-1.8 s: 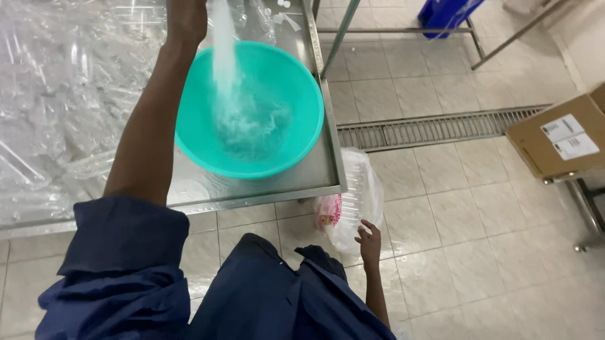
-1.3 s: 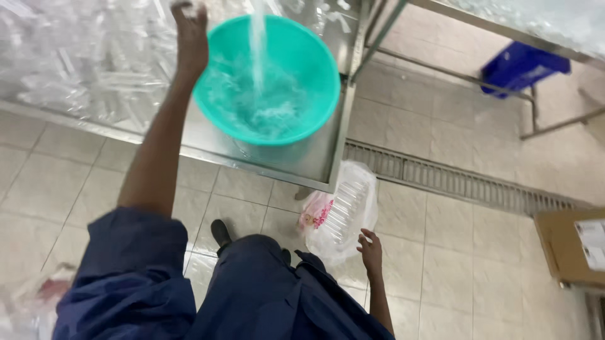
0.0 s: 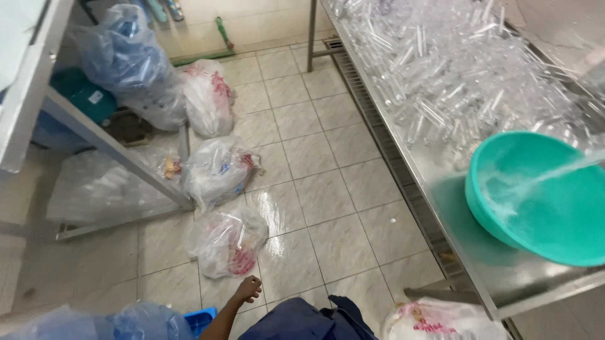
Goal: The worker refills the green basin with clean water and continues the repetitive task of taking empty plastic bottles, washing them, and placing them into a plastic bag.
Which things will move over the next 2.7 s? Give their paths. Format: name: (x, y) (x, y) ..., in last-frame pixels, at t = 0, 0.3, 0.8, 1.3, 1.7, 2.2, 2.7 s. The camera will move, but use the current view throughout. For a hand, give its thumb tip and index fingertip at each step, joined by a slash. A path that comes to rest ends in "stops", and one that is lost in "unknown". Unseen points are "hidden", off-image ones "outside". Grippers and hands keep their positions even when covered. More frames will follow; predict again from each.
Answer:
green plastic basin: (544, 198) (544, 198) (544, 198) (544, 198) (550, 201) (545, 200) (528, 190)
left hand: (265, 284)/(266, 286) (280, 296)/(278, 302) (295, 280)/(293, 286) (308, 273)/(307, 277) (299, 299)/(299, 302) (301, 288)/(302, 290) (293, 276)/(294, 277)
right hand: (320, 312)/(318, 291) (335, 304)/(337, 291) (442, 327)/(444, 321) (485, 237)/(514, 224) (484, 232)/(491, 236) (484, 231)/(503, 215) (476, 229)/(485, 242)

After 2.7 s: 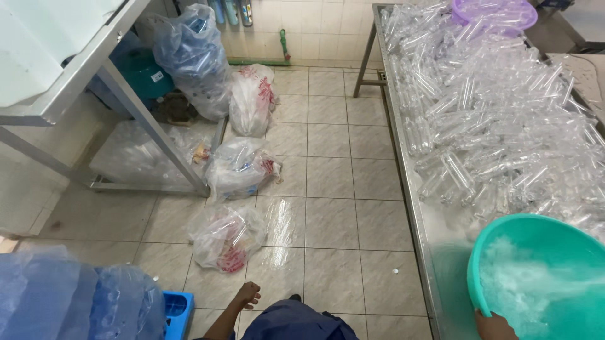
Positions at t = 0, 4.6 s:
green plastic basin: (546, 283) (558, 296)

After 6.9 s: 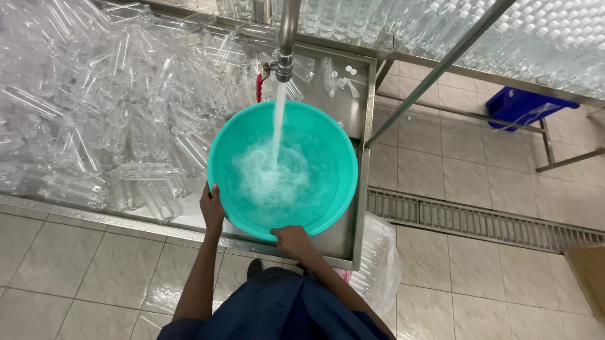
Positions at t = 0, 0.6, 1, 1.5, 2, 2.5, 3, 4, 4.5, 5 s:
left hand: (217, 182)/(209, 178) (222, 195)/(216, 191) (221, 195)/(218, 191) (220, 195)/(220, 192) (220, 195)/(220, 191) (219, 195)/(220, 192) (219, 196)/(219, 192) outside (42, 266)/(37, 261) outside/(24, 240)
right hand: (276, 247)/(270, 236) (289, 246)/(285, 241) (290, 246)/(286, 241) (286, 250)/(285, 242) (288, 247)/(285, 241) (290, 249)/(285, 242) (289, 248)/(285, 242) (443, 271)/(436, 273) unknown

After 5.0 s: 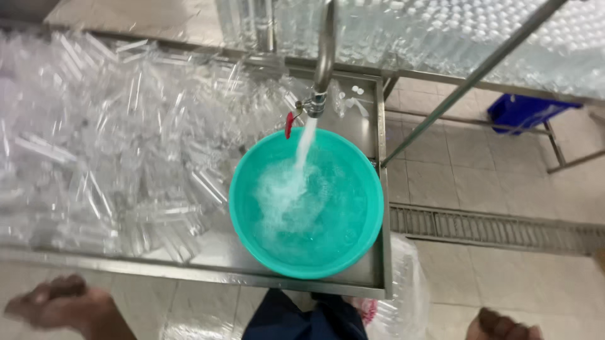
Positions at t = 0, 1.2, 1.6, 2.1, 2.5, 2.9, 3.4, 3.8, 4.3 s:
green plastic basin: (306, 203) (306, 203) (311, 194) (304, 195) (269, 228) stops
red tap lever: (288, 125) (288, 125) (300, 115) (303, 97) hidden hidden hidden hidden hidden
left hand: (22, 291)/(48, 288) (267, 151)/(267, 129) (304, 124)/(312, 107) (305, 99)/(299, 94) (266, 95)/(245, 113) (297, 199)/(285, 183) (391, 328)/(393, 332) (384, 304)/(377, 309) (380, 298)/(371, 302)

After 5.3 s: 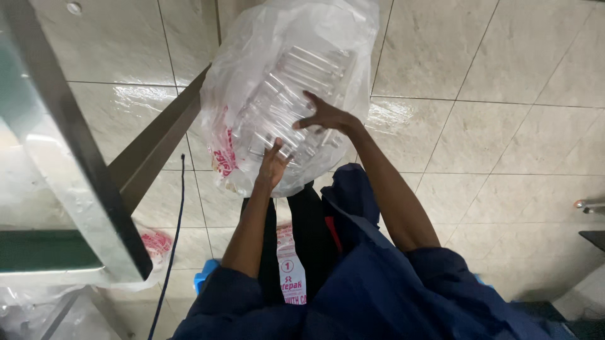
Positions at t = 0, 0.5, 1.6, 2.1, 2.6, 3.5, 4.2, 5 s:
bunch of clear plastic bottles: (282, 121) (329, 194) hidden hidden hidden hidden hidden hidden
bunch of clear plastic bottles: hidden hidden hidden hidden hidden (295, 98) (292, 110) (332, 203)
left hand: (281, 136)/(275, 136) (323, 250)/(280, 180) unknown
right hand: (283, 133)/(299, 92) (342, 259)/(381, 177) unknown

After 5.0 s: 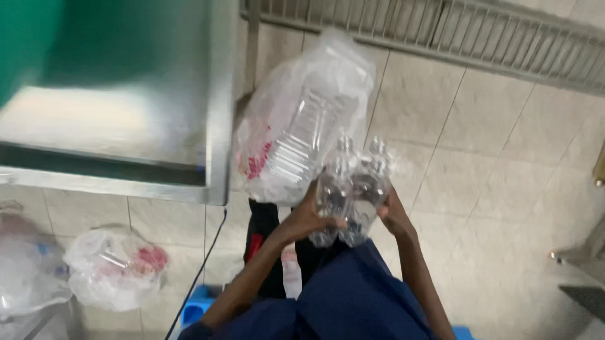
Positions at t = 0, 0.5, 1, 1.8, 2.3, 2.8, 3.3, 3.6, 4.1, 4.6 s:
bunch of clear plastic bottles: hidden hidden hidden (285, 172) (276, 174) (269, 176) (284, 180) (295, 182) (290, 150) (278, 144)

